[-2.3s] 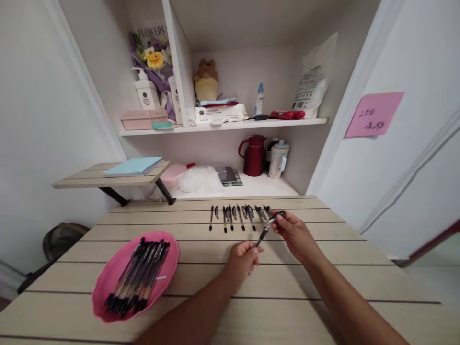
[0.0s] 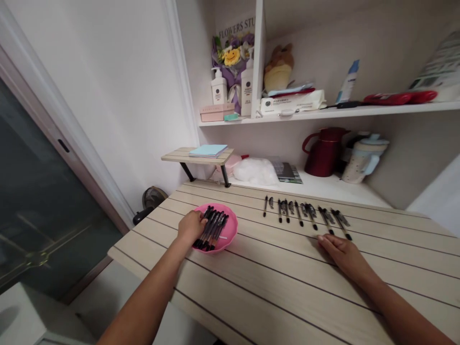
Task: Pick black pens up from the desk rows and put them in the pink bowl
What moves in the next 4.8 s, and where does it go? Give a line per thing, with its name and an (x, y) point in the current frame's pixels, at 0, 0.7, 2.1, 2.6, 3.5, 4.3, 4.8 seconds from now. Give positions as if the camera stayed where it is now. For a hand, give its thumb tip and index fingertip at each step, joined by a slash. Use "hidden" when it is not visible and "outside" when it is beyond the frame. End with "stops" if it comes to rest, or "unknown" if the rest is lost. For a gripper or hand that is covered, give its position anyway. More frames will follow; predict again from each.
black gel pen: (342, 225) (339, 221) (301, 234) (317, 236) (320, 240) stops
small silver pen tip: hidden hidden hidden (342, 219) (338, 225) (338, 228) hidden
left hand: (204, 220)/(202, 221) (239, 219)/(238, 221) (303, 227)/(305, 234) (318, 241)/(322, 250) (321, 244)/(326, 252) stops
right hand: (318, 238)/(325, 251) (346, 226)/(350, 232) (359, 229)/(359, 219) (346, 218)/(341, 217) (340, 224)/(334, 225) (340, 223)/(328, 222) (340, 224)/(332, 225)

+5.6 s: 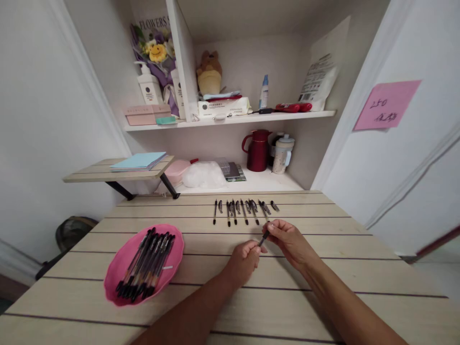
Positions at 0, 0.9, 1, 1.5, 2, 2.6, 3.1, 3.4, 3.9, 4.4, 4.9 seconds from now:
black gel pen: (260, 243) (260, 241) (259, 239) (256, 237) (257, 235) (255, 237) (254, 237) (254, 238) (170, 230) (141, 260) hidden
clear and black pen cap: (275, 206) (275, 206) (274, 205) (279, 202) (272, 208) (260, 223) (259, 224) (259, 226) (178, 218) hidden hidden
small silver pen tip: hidden (269, 226) (270, 223) (264, 222) (266, 217) hidden hidden hidden hidden hidden hidden
left hand: (259, 248)/(264, 254) (260, 247)/(264, 253) (258, 246)/(263, 252) (256, 242)/(262, 250) (255, 243)/(261, 250) (256, 242)/(262, 246) (255, 243)/(260, 248) (257, 243)/(259, 246) (167, 240)/(169, 245) (142, 263)/(141, 262) (206, 261)/(208, 263)
right hand: (269, 227)/(271, 230) (271, 221)/(267, 224) (277, 208)/(275, 211) (277, 207)/(277, 208) (270, 211)/(269, 208) (259, 226)/(257, 223) (256, 229)/(255, 228) (260, 226)/(262, 233) (265, 245)/(268, 251) (265, 246)/(266, 249) (275, 222)/(276, 228)

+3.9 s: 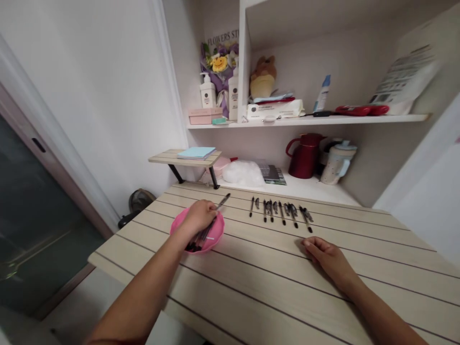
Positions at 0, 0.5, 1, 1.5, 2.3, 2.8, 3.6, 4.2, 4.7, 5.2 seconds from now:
black gel pen: (218, 207) (193, 225) hidden hidden hidden hidden hidden hidden hidden hidden
black gel pen: (306, 220) (306, 220) (306, 220) (293, 214) (280, 230) (297, 234) stops
small silver pen tip: hidden hidden hidden hidden hidden (319, 216) (314, 221) stops
left hand: (215, 214)/(216, 218) (194, 227)/(192, 227) (246, 238)/(247, 240) (288, 225)/(288, 227) (285, 225)/(288, 232) (297, 237)/(301, 246) stops
right hand: (304, 243)/(306, 251) (303, 244)/(304, 249) (317, 227)/(318, 233) (300, 224)/(300, 232) (314, 221)/(317, 213) (323, 216)/(320, 215) (314, 221)/(312, 222) (311, 220)/(313, 227) (312, 221)/(311, 226) (313, 222)/(311, 223)

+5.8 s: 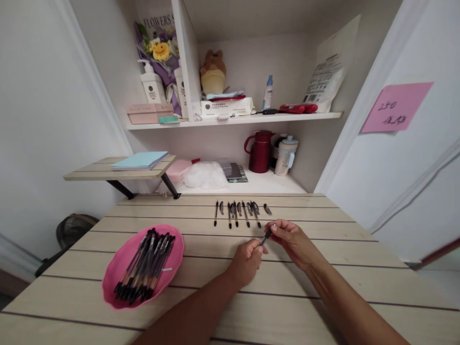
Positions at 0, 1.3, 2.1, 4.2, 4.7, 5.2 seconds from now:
black gel pen: (262, 242) (258, 235) (259, 235) (143, 256) hidden hidden
small silver pen tip: (272, 228) (264, 220) (267, 220) hidden hidden hidden
left hand: (261, 248)/(265, 255) (258, 242)/(262, 250) (259, 243)/(261, 250) (145, 264)/(145, 265) (153, 265)/(153, 267) (158, 260)/(154, 257)
right hand: (271, 227)/(271, 228) (269, 206)/(273, 209) (274, 210)/(272, 205) (268, 246)/(270, 250) stops

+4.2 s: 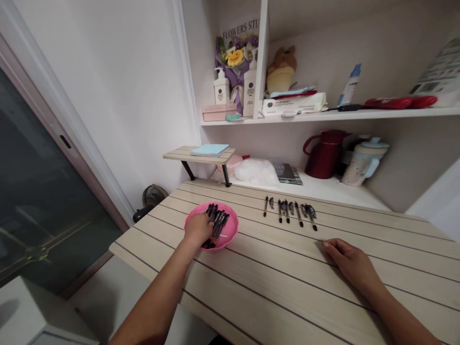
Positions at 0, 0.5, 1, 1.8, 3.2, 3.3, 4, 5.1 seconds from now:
black gel pen: (311, 218) (311, 218) (311, 218) (306, 215) (304, 239) stops
left hand: (211, 224)/(210, 224) (217, 226)/(215, 228) (221, 223)/(217, 221) (300, 232)/(300, 231) (300, 240)/(308, 247) stops
right hand: (326, 245)/(328, 251) (326, 245)/(326, 251) (326, 244)/(325, 251) (312, 225)/(312, 233) (335, 216)/(331, 216) (333, 216)/(329, 216) (324, 221)/(321, 223) (323, 220)/(322, 226)

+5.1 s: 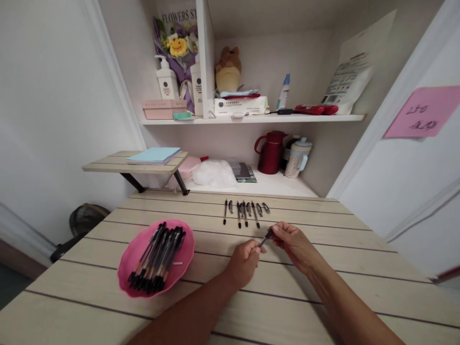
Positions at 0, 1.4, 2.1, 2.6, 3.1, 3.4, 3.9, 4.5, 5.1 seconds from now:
black gel pen: (262, 242) (263, 242) (251, 235) (157, 251) (160, 248) (159, 246) (167, 240) (234, 253) (239, 248)
clear and black pen cap: (266, 208) (266, 208) (266, 208) (266, 208) (266, 208) (266, 208) (266, 208) (268, 204) (249, 227)
small silver pen tip: hidden (275, 228) (267, 224) hidden hidden hidden (179, 216) (243, 231) hidden
left hand: (259, 248)/(265, 255) (259, 250)/(265, 256) (246, 244)/(247, 243) (157, 254)/(158, 255) (162, 252)/(158, 251) (159, 253)/(157, 254) (168, 240)/(169, 239) (236, 258)/(238, 256) (238, 252)/(241, 251)
right hand: (274, 226)/(274, 231) (276, 225)/(271, 228) (278, 234)/(276, 240) (276, 235)/(275, 239) (276, 235)/(276, 241) (276, 233)/(275, 240) (274, 218)/(276, 227) (266, 206)/(268, 210) (246, 228)/(244, 225)

